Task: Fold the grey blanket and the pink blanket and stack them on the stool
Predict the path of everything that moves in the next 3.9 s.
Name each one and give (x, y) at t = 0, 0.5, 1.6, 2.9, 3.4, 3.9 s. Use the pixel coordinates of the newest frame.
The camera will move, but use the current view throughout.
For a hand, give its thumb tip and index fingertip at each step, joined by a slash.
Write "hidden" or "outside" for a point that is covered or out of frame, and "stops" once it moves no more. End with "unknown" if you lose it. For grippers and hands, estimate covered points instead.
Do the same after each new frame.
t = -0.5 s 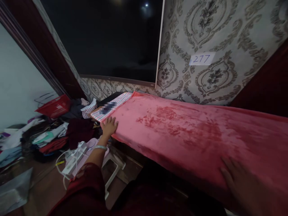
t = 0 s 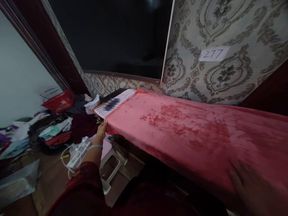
pink fleece blanket: (199, 131) (196, 130) (188, 128) (197, 121) (192, 119) (208, 122)
left hand: (109, 119)/(108, 124) (103, 119)/(103, 118) (157, 113)/(156, 108) (177, 117)/(176, 110) unknown

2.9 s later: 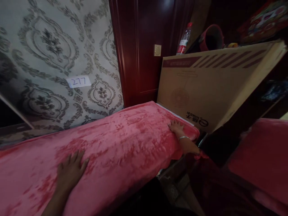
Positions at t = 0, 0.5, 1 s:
pink fleece blanket: (97, 155) (100, 148) (104, 148)
right hand: (167, 123)/(169, 120) (155, 120)/(155, 116) (164, 119)/(166, 116)

